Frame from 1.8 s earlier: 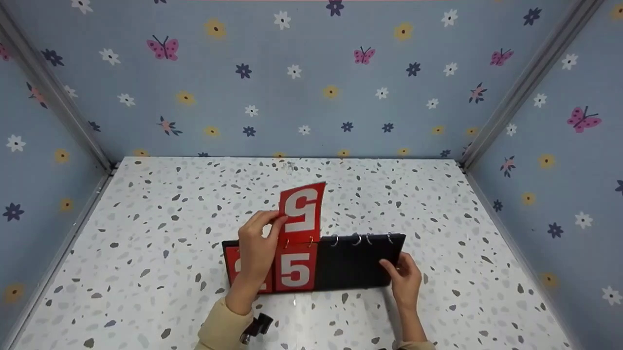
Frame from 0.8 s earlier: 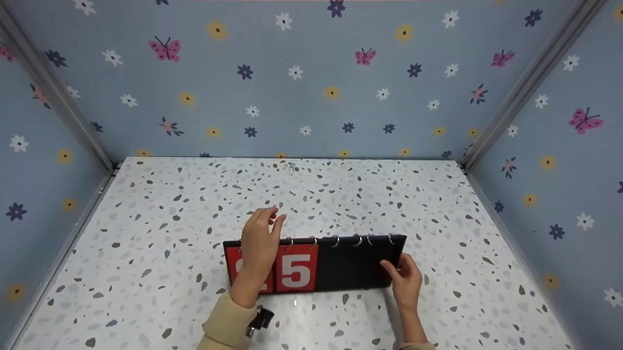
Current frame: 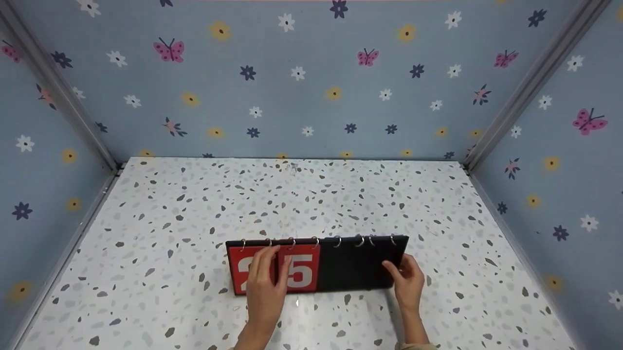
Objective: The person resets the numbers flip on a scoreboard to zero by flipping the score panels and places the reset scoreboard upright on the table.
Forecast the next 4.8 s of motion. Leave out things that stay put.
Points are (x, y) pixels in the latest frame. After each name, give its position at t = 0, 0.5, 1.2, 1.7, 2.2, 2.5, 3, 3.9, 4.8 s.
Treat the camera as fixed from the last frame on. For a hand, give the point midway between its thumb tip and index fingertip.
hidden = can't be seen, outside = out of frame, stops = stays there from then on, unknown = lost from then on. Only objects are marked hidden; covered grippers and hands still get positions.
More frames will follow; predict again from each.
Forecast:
red number card (5/6): (300, 268) (300, 268) (299, 268) (303, 271) (301, 274) (298, 279) (301, 286) (303, 230) (296, 205)
left hand: (280, 250) (279, 261) (279, 267) (283, 268) (280, 269) (275, 267) (277, 266) (277, 229) (277, 204)

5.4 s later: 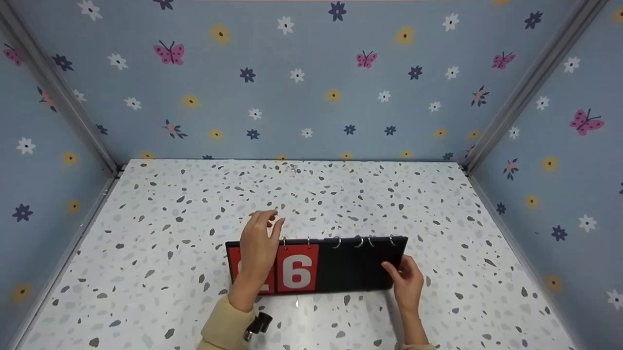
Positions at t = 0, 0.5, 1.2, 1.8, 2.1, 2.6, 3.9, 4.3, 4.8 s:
red number card (6/7): (297, 269) (297, 269) (297, 269) (299, 271) (300, 275) (299, 276) (298, 258) (300, 225) (298, 207)
left hand: (275, 212) (274, 238) (276, 265) (278, 266) (278, 269) (276, 270) (271, 250) (272, 223) (277, 207)

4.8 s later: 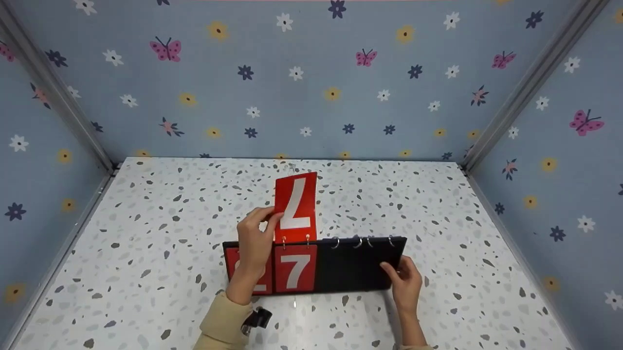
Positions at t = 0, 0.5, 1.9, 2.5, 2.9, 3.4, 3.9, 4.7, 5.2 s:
red number card (6/7): (296, 207) (295, 229) hidden hidden hidden hidden hidden hidden hidden
red number card (7/8): (295, 268) (295, 268) (295, 268) (295, 268) (298, 268) (299, 276) (297, 280) (294, 287) (297, 268)
left hand: (275, 207) (272, 208) (275, 267) (277, 273) (278, 273) (281, 273) (275, 273) (278, 276) (270, 263)

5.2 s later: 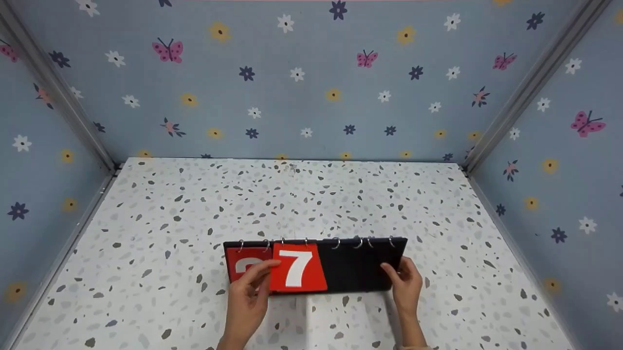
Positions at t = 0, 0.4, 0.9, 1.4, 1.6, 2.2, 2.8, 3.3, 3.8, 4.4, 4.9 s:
red number card (7/8): (297, 267) (298, 241) (297, 213) (297, 207) (297, 208) hidden hidden hidden hidden hidden hidden
left hand: (270, 263) (271, 241) (276, 210) (276, 198) (276, 198) (273, 211) (274, 250) (277, 268) (278, 268) (281, 272) (276, 271)

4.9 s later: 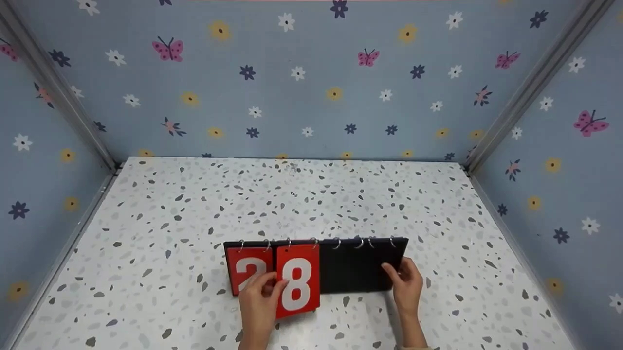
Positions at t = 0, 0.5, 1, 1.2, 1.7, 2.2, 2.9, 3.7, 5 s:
red number card (8/9): (297, 280) (297, 287) (300, 274) (301, 255) (303, 218) (303, 208) (296, 219) hidden hidden
left hand: (277, 271) (277, 269) (273, 259) (274, 248) (277, 216) (280, 205) (274, 207) (275, 255) (281, 272)

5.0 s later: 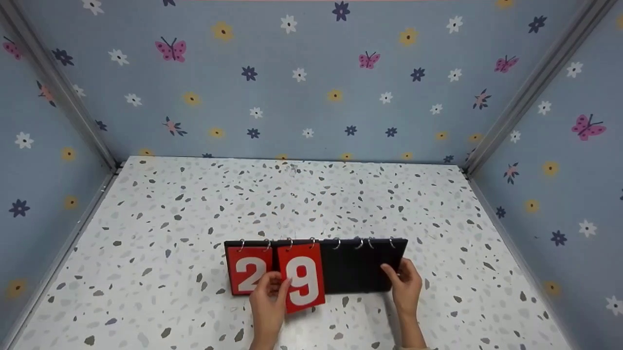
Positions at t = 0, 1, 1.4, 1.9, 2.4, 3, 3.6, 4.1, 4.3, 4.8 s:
red number card (9/0): (301, 278) (299, 279) (301, 254) (298, 217) (299, 206) hidden hidden hidden hidden hidden
left hand: (281, 272) (273, 264) (275, 249) (275, 213) (279, 198) (272, 202) (249, 238) (233, 261) stops

